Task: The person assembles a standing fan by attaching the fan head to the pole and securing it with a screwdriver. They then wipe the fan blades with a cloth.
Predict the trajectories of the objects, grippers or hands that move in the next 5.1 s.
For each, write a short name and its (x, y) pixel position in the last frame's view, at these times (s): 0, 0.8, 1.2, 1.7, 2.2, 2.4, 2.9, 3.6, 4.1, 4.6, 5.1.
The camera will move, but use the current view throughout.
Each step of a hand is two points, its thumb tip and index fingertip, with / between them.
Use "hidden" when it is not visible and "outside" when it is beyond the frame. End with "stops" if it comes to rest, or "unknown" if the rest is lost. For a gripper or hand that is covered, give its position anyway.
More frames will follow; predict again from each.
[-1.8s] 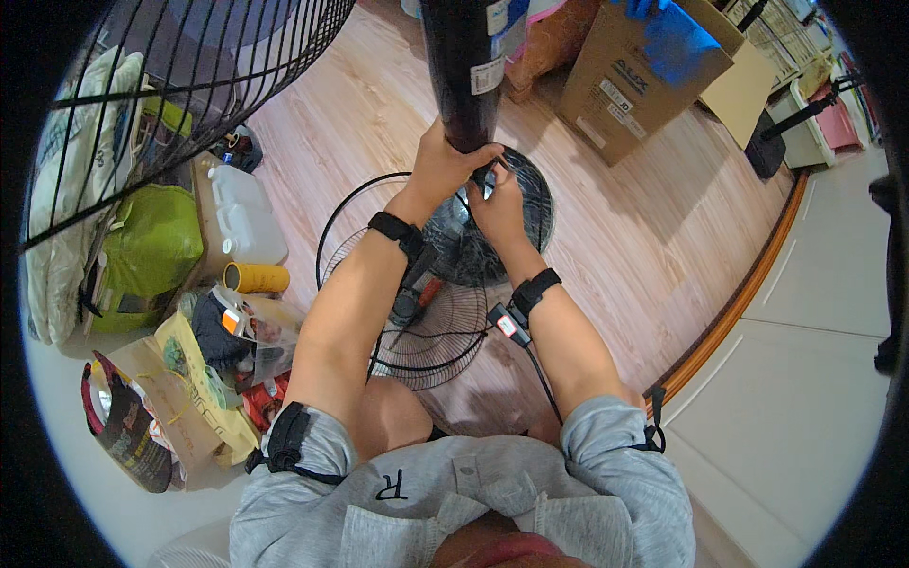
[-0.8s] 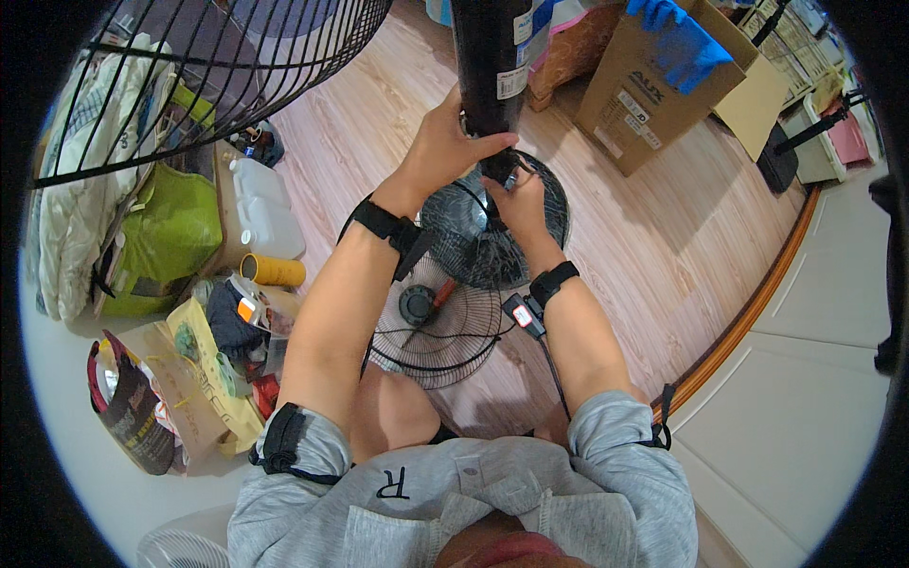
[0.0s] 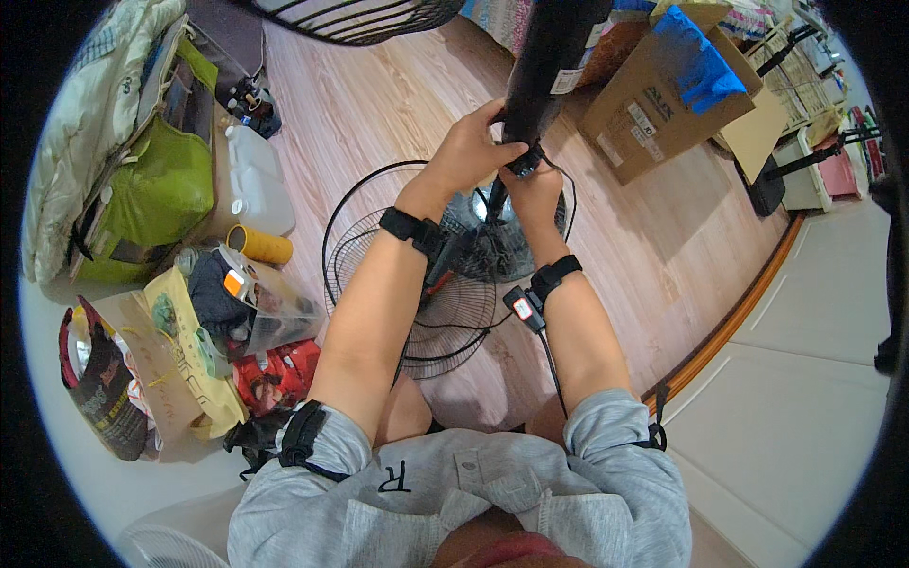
black fan head with blue blades and neck column: (554, 43) (563, 51) (554, 66) (553, 60) outside outside outside outside outside stops
right hand: (499, 167)/(518, 150) (502, 167)/(517, 152) (512, 178)/(522, 158) (525, 193)/(526, 181) (521, 192)/(526, 179) (522, 189)/(526, 176) (551, 145)/(574, 112) (531, 152)/(573, 91) stops

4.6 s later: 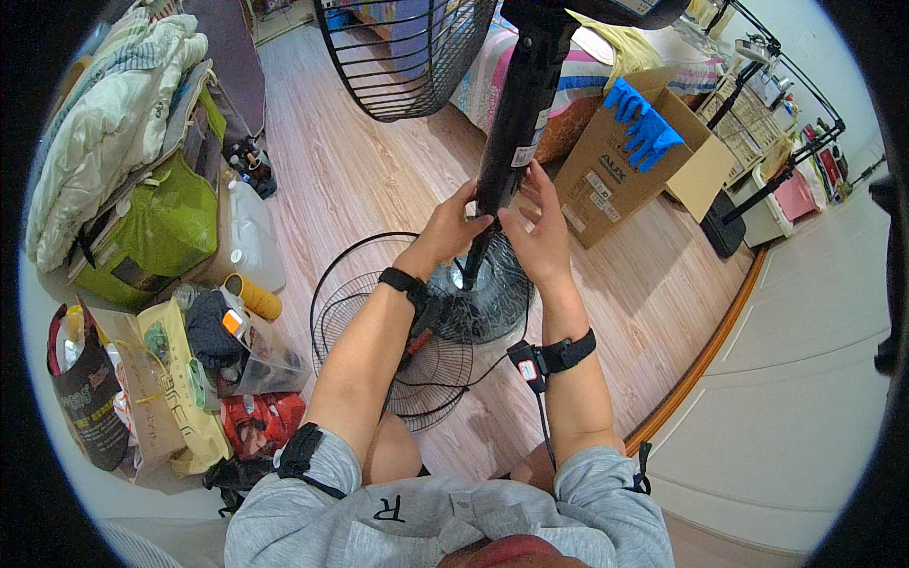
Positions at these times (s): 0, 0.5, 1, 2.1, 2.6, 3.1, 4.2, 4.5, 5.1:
black fan head with blue blades and neck column: (535, 51) (537, 53) (530, 51) (541, 57) (537, 62) (536, 64) (540, 70) (541, 73) (601, 72)
left hand: (489, 218)/(487, 180) (490, 218)/(487, 178) (510, 207)/(482, 151) (527, 221)/(527, 192) (533, 220)/(531, 193) (532, 216)/(530, 192) (532, 218)/(532, 191) (535, 220)/(531, 187) (532, 234)/(514, 177)
right hand: (501, 215)/(535, 163) (500, 211)/(535, 162) (493, 145)/(524, 108) (526, 188)/(565, 149) (514, 181)/(570, 157) (514, 178)/(572, 159) (521, 175)/(577, 155) (518, 176)/(580, 155) (524, 185)/(558, 150)

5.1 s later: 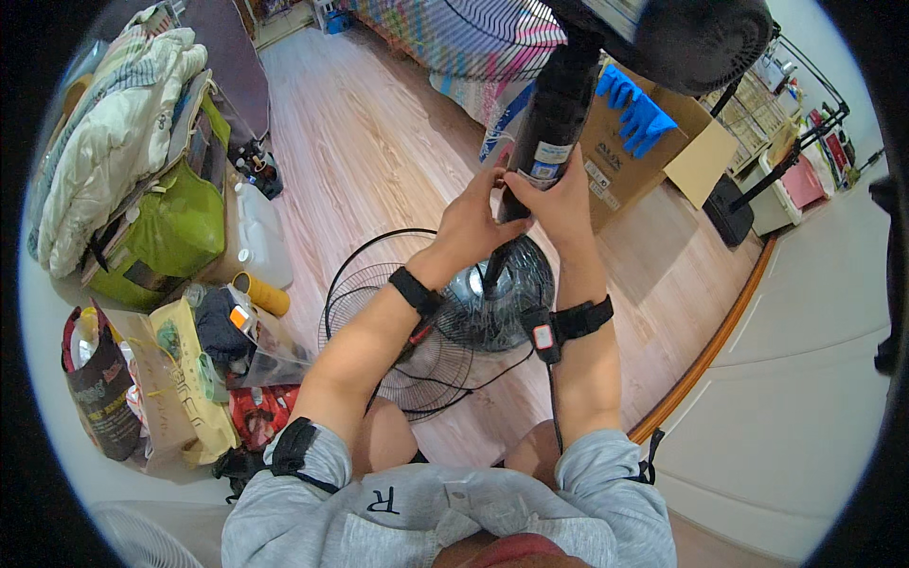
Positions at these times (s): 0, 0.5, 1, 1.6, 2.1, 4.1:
black fan head with blue blades and neck column: (582, 60) (612, 41) (558, 38) (539, 61) (496, 73) (557, 142)
left hand: (522, 225)/(502, 169) (525, 214)/(518, 168) (509, 206)/(489, 154) (516, 209)/(502, 153) (501, 201)/(488, 156) (421, 349)/(417, 342)
right hand: (508, 176)/(543, 140) (505, 152)/(571, 136) (488, 177)/(492, 126) (503, 78)/(541, 64) (496, 79)/(551, 64) (464, 320)/(465, 313)

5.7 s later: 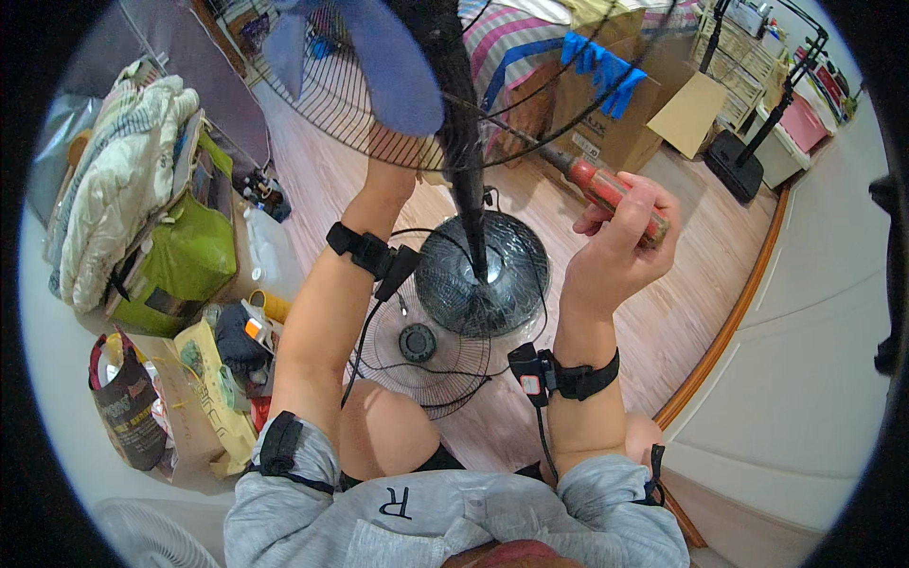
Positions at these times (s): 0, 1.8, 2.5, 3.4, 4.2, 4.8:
black fan head with blue blades and neck column: (419, 50) (406, 48) (366, 38) (368, 55) (443, 53) (532, 41)
red-handled screwdriver: (579, 173) (515, 198) (423, 200) (483, 196) (631, 96) (648, 128)
left hand: (388, 114)/(409, 87) (370, 78)/(400, 67) (400, 120)/(392, 86) (376, 120)/(393, 87) (450, 118)/(444, 101) (400, 157)/(394, 143)
right hand: (640, 185)/(625, 186) (478, 228)/(542, 184) (416, 250)/(445, 207) (469, 225)/(533, 181) (710, 109)/(662, 104) (715, 119)/(675, 132)

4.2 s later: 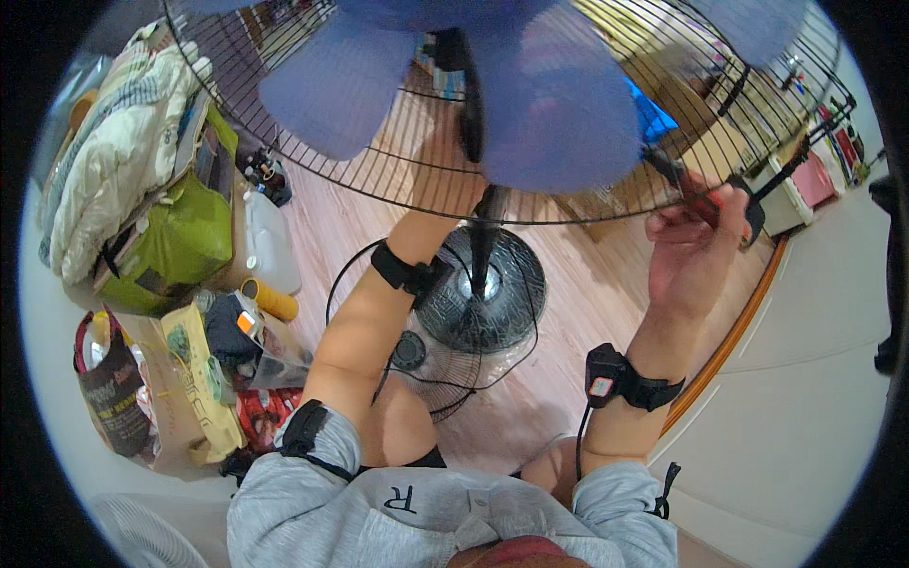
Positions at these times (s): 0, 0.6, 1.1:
black fan head with blue blades and neck column: (476, 64) (545, 69) (558, 74)
red-handled screwdriver: (679, 177) (694, 205) (700, 203)
left hand: (479, 141)/(475, 121) (420, 172)/(415, 155) (397, 186)/(392, 169)
right hand: (744, 198)/(701, 182) (745, 204)/(704, 205) (738, 211)/(718, 204)

